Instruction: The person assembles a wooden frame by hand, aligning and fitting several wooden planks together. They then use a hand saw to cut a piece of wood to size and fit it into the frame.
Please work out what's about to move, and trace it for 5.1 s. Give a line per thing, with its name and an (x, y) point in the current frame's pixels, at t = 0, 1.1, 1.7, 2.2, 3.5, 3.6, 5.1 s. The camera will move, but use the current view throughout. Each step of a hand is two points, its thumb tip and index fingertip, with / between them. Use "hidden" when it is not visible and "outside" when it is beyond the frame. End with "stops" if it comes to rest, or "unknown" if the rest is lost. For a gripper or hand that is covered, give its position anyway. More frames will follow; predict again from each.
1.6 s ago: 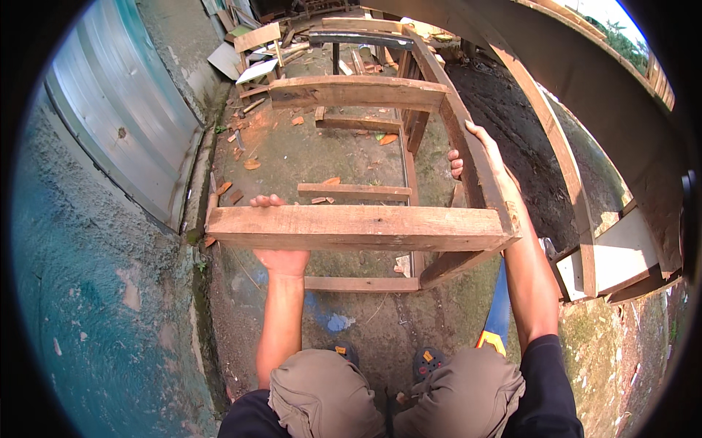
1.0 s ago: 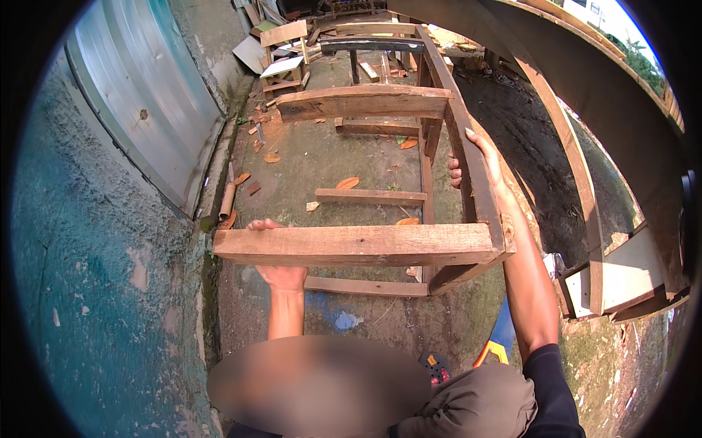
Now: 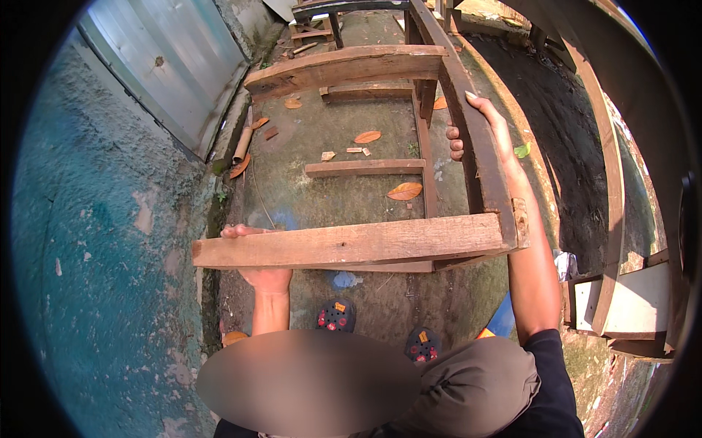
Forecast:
large wooden frame: (408, 118) (438, 105) (397, 118) (381, 150) (284, 208) stops
short brown plank with a hole: (501, 180) (501, 180) (501, 180) (501, 180) (501, 180) (475, 319) (401, 245)
left hand: (226, 239)/(219, 235) (214, 256)/(224, 237) (193, 236)/(229, 211) (246, 236)/(269, 229) (310, 292)/(308, 268) (306, 291)/(305, 267) (322, 290)/(314, 266)
right hand: (470, 92)/(451, 119) (452, 90)/(427, 113) (470, 93)/(445, 108) (486, 207)/(484, 205) (316, 400)/(324, 393) (277, 403)/(283, 396) (352, 262)/(357, 254)

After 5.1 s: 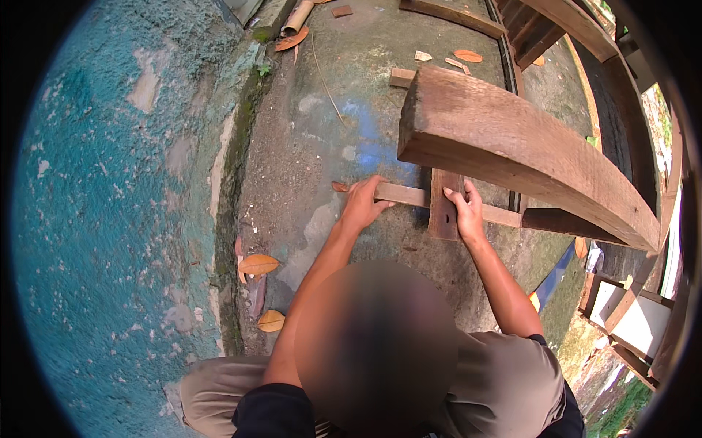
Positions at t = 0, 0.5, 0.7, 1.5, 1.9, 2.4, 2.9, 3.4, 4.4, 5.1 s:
short brown plank with a hole: (446, 175) (454, 163) (442, 147) (415, 132) (416, 123) (407, 130) (411, 129) (398, 129) (390, 131) (393, 129)
left hand: (390, 211)/(383, 179) (390, 203)/(382, 183) (392, 203)/(382, 183) (391, 179)/(387, 166) (399, 155)/(395, 171) (380, 161)/(390, 173) (387, 153)/(387, 167) (385, 163)/(379, 175) (381, 156)/(378, 167) (380, 153)/(377, 167)
right hand: (447, 189)/(448, 180) (458, 185)/(454, 179) (449, 174)/(442, 168) (415, 149)/(407, 150) (417, 138)/(422, 142) (402, 110)/(409, 111) (400, 118)/(413, 112) (394, 123)/(411, 116) stops

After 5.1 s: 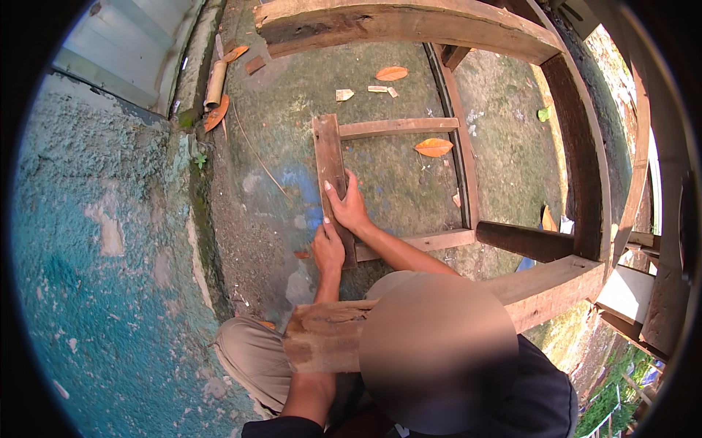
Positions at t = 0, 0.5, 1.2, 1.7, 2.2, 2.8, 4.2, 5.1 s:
short brown plank with a hole: (332, 188) (310, 191) (306, 191) (315, 188) (332, 189) (332, 187) (346, 219) (328, 181)
left hand: (326, 219)/(329, 225) (313, 225)/(320, 226) (310, 221)/(320, 228) (313, 219)/(321, 226) (324, 216)/(328, 225) (314, 230)/(324, 224) (344, 255)/(330, 235) (333, 249)/(324, 236)
right hand: (327, 185)/(346, 168) (309, 194)/(327, 169) (342, 137)/(343, 120) (342, 136)/(341, 121) (353, 141)/(355, 120) (344, 210)/(344, 199) (346, 204)/(349, 188) (328, 236)/(341, 195)

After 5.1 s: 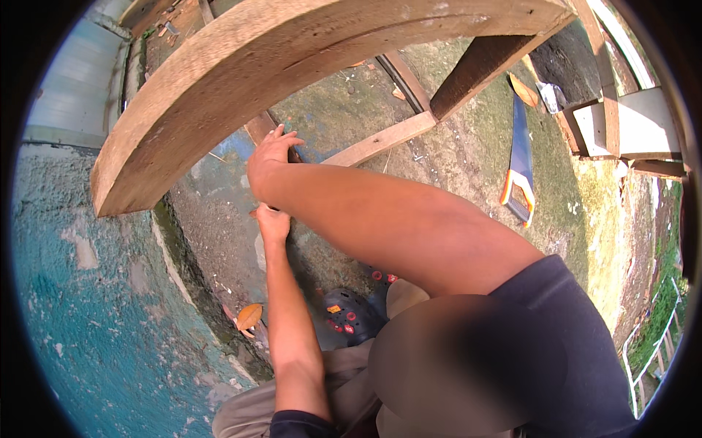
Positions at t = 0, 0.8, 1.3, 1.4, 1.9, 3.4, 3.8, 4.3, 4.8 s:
short brown plank with a hole: (263, 131) (279, 154) (268, 130) (262, 132) (265, 131) (265, 130) (260, 122) (258, 121) (235, 154)
left hand: (294, 199)/(281, 189) (269, 190)/(282, 182) (270, 180)/(287, 178) (266, 178)/(288, 179) (253, 159)/(266, 173) (268, 157)/(284, 154) (271, 157)/(281, 162) (270, 152)/(276, 153) (266, 190)/(271, 186)
right hand: (276, 180)/(275, 135) (271, 179)/(291, 143) (271, 182)/(286, 154) (269, 183)/(283, 155) (275, 180)/(291, 149) (297, 163)/(302, 150) (296, 156)/(295, 148) (289, 170)/(290, 156) (263, 182)/(267, 175)

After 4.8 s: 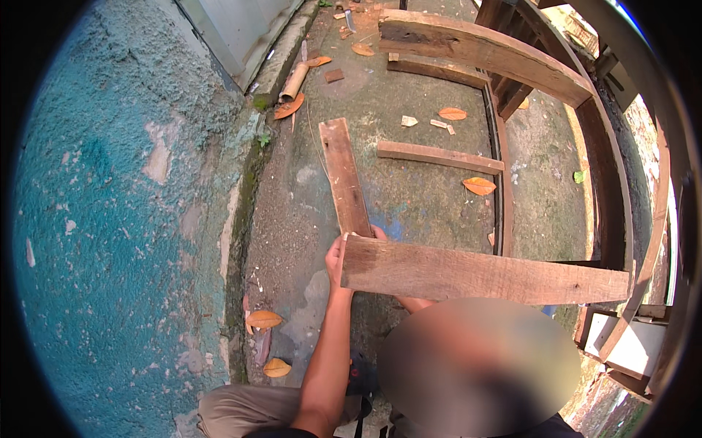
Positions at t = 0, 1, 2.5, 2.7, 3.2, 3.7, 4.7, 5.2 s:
short brown plank with a hole: (348, 192) (404, 94) (399, 111) (387, 114) (393, 109) (574, 84) (508, 345) (559, 303)
left hand: (352, 239)/(356, 235) (326, 188)/(362, 225) (387, 148)/(370, 176) (377, 149)/(364, 174) (384, 106)/(366, 157) (531, 84)/(494, 160) (593, 216)/(572, 200) (591, 217)/(575, 213)
right hand: (361, 237)/(362, 228) (434, 218)/(445, 207) (420, 169)/(418, 189) (408, 169)/(409, 196) (469, 214)/(473, 241) (612, 229)/(545, 244) (491, 357)/(493, 374) (547, 266)/(513, 281)

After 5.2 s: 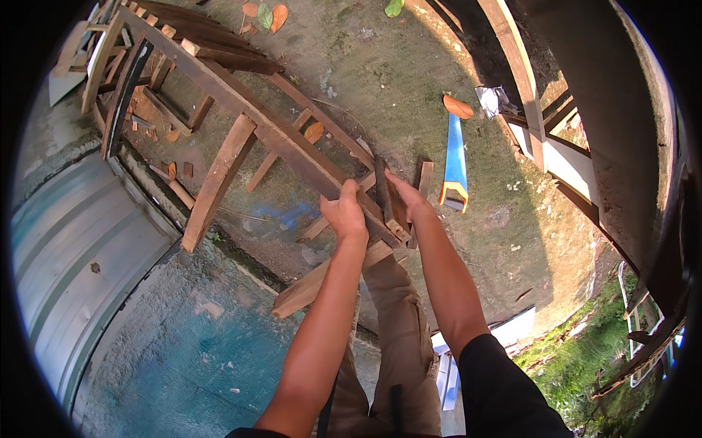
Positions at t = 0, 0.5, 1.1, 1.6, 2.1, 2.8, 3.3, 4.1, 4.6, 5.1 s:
large wooden frame: (241, 129) (244, 138) (258, 135) (243, 146) (245, 140) stops
left hand: (350, 181)/(342, 178) (304, 271)/(307, 277) (306, 264)/(310, 268) (322, 268)/(322, 271) (332, 276)/(321, 275) (297, 196)/(291, 194) (312, 138)/(299, 146) (306, 145)/(296, 154) (308, 143)/(294, 152) (306, 142)/(303, 153)
right hand: (385, 171)/(381, 182) (381, 180)/(378, 186) (404, 175)/(395, 185) (391, 149)/(395, 154) (359, 173)/(373, 182) (348, 183)/(370, 186) (440, 167)/(404, 174) (409, 167)/(410, 165) (373, 187)/(398, 203) (381, 205)/(394, 212)

